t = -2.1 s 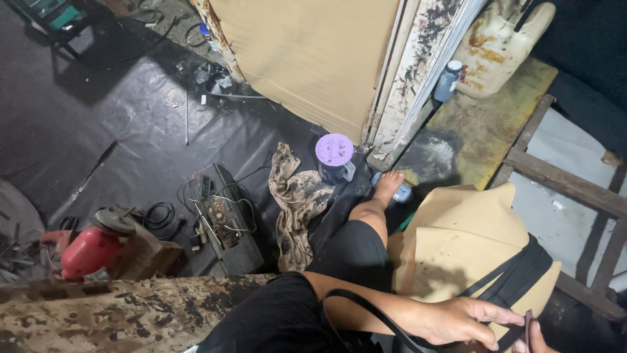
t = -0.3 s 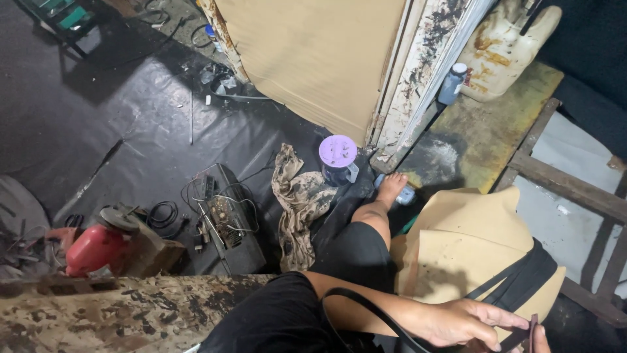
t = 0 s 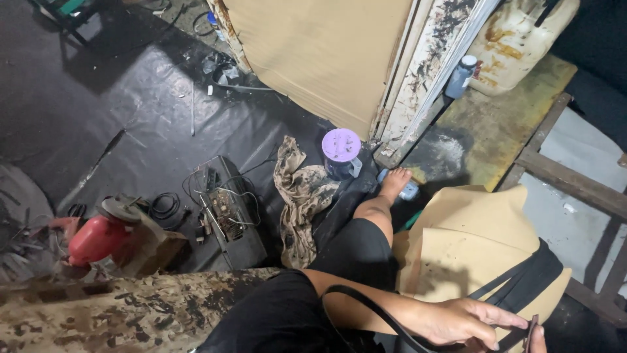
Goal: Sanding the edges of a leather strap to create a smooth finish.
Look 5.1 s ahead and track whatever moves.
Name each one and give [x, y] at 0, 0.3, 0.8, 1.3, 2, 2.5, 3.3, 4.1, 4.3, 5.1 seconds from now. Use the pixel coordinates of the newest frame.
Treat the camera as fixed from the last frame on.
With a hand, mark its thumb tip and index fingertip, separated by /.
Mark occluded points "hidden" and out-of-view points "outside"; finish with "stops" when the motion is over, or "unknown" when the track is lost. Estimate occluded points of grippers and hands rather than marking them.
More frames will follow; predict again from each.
long black leather strap: [387, 320] [388, 314] [412, 344] [451, 350] outside outside outside outside outside outside
small reddish-brown sandpaper piece: hidden hidden [534, 341] [508, 340] outside outside outside outside outside outside
left hand: [494, 342]/[525, 325] [487, 335]/[520, 319] outside/[533, 339] [497, 339]/[548, 315] outside/[563, 342] outside/[550, 340] [503, 352]/[542, 342] [501, 347]/[535, 336] [507, 349]/[539, 331] outside/[542, 348]

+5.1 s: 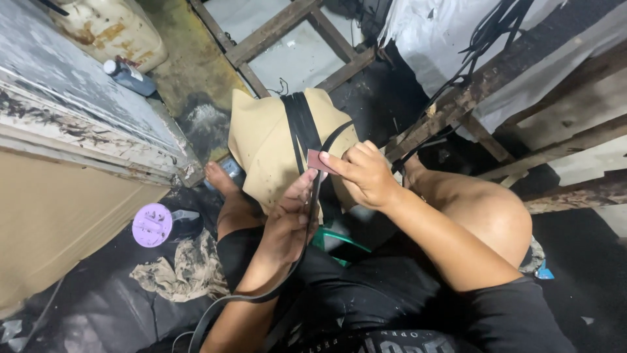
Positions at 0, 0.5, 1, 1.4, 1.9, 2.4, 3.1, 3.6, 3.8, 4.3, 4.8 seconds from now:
long black leather strap: [296, 265] [284, 278] [282, 275] [281, 280] [280, 285] [272, 286] [271, 284] [261, 286] [255, 280] [253, 285] [254, 291]
small reddish-brown sandpaper piece: [320, 162] [319, 167] [312, 198] [314, 167] [316, 177] [322, 162] [329, 153] [320, 158] [313, 197] [317, 173] [316, 165]
left hand: [307, 222]/[311, 178] [311, 209]/[310, 164] [307, 211]/[305, 165] [311, 197]/[311, 173] [311, 216]/[309, 166] [313, 200]/[314, 168] [312, 215]/[315, 169] [312, 193]/[314, 169] [312, 191]/[308, 152] [306, 208]/[307, 161] [309, 197]/[309, 175]
right hand: [343, 171]/[323, 156] [344, 176]/[319, 164] [315, 198]/[297, 190] [340, 176]/[316, 166] [328, 178]/[311, 174] [346, 174]/[323, 159] [351, 163]/[332, 151] [345, 171]/[322, 156] [334, 202]/[305, 195] [331, 179]/[304, 175] [339, 180]/[319, 163]

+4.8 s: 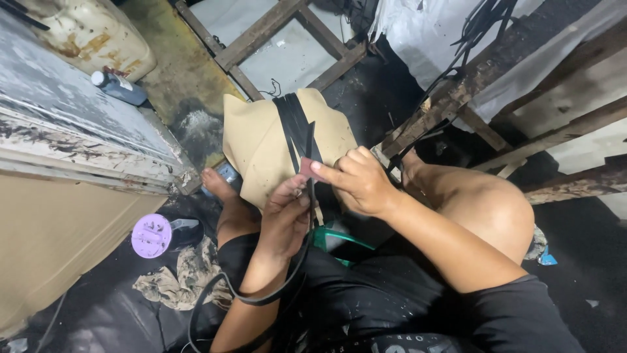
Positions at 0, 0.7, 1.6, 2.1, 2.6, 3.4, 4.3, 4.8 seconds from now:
long black leather strap: [255, 301] [252, 301] [247, 297] [246, 298] [247, 293] [247, 289] [242, 264] [257, 277]
small reddish-brown sandpaper piece: [311, 169] [307, 211] [317, 163] [316, 176] [313, 178] [313, 189] [305, 216] [353, 159]
left hand: [306, 200]/[305, 178] [308, 213]/[304, 166] [307, 212]/[306, 167] [305, 223]/[307, 177] [309, 206]/[312, 168] [312, 217]/[314, 172] [304, 192]/[300, 148] [332, 198]/[321, 153]
right hand: [335, 182]/[314, 167] [304, 215]/[311, 210] [339, 175]/[320, 161] [340, 178]/[314, 170] [343, 184]/[316, 174] [340, 194]/[317, 184] [335, 214]/[309, 206] [337, 175]/[338, 169]

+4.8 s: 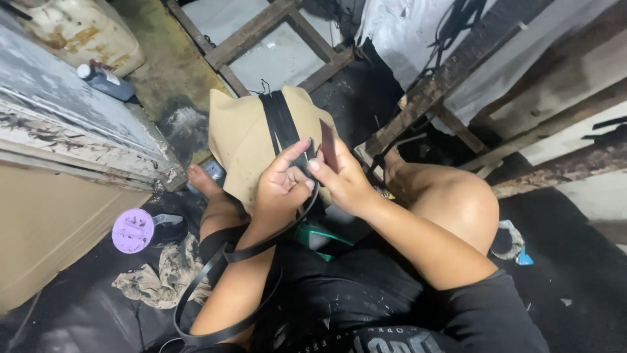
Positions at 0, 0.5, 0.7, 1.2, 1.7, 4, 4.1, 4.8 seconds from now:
long black leather strap: [233, 257] [242, 248] [238, 252] [229, 257] [231, 258] outside outside outside
small reddish-brown sandpaper piece: [328, 144] [360, 117] [368, 112] [306, 163] [373, 102] hidden hidden outside
left hand: [310, 185]/[300, 141] [316, 201]/[324, 176] [303, 203]/[310, 167] [295, 203]/[296, 163] [298, 204]/[295, 168] outside outside outside
right hand: [312, 159]/[314, 154] [337, 137]/[344, 140] [358, 123]/[348, 139] [332, 163]/[306, 144] [357, 122]/[350, 129] outside outside outside

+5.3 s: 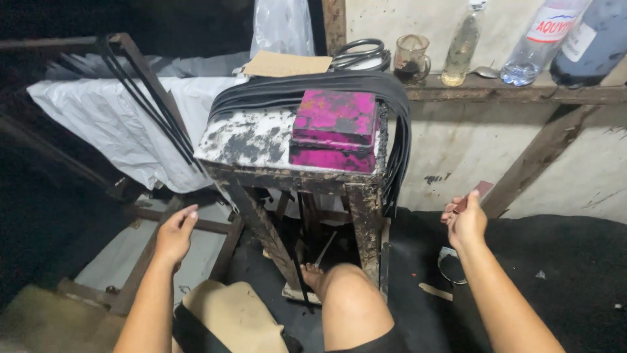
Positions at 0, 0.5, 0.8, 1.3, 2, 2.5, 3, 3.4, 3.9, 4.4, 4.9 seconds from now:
small reddish-brown sandpaper piece: [476, 195] [450, 256] [250, 273] [210, 287] [213, 323] [213, 332] outside outside outside outside outside
left hand: [194, 211]/[197, 206] outside outside outside outside outside outside outside outside outside outside
right hand: [478, 193]/[455, 200] [435, 261]/[434, 248] [258, 287]/[248, 263] [206, 291]/[211, 281] [211, 327]/[208, 327] [209, 339]/[206, 336] outside outside outside outside outside

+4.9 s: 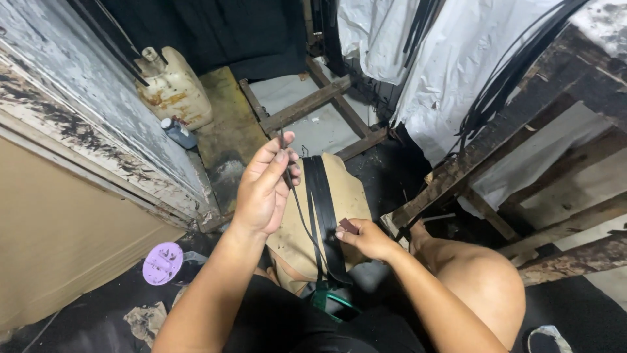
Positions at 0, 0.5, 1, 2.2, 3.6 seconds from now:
small reddish-brown sandpaper piece: [349, 227] [338, 234] [352, 221] [309, 136] [330, 191]
long black leather strap: [295, 201] [305, 204] [299, 189] [312, 198] [294, 198]
left hand: [282, 154]/[290, 138] [293, 151]/[298, 145] [245, 156]/[251, 149] [314, 270]/[319, 252] [296, 228]/[291, 207]
right hand: [339, 236]/[339, 235] [325, 248]/[320, 231] [343, 232]/[345, 240] [297, 149]/[295, 142] [335, 196]/[326, 181]

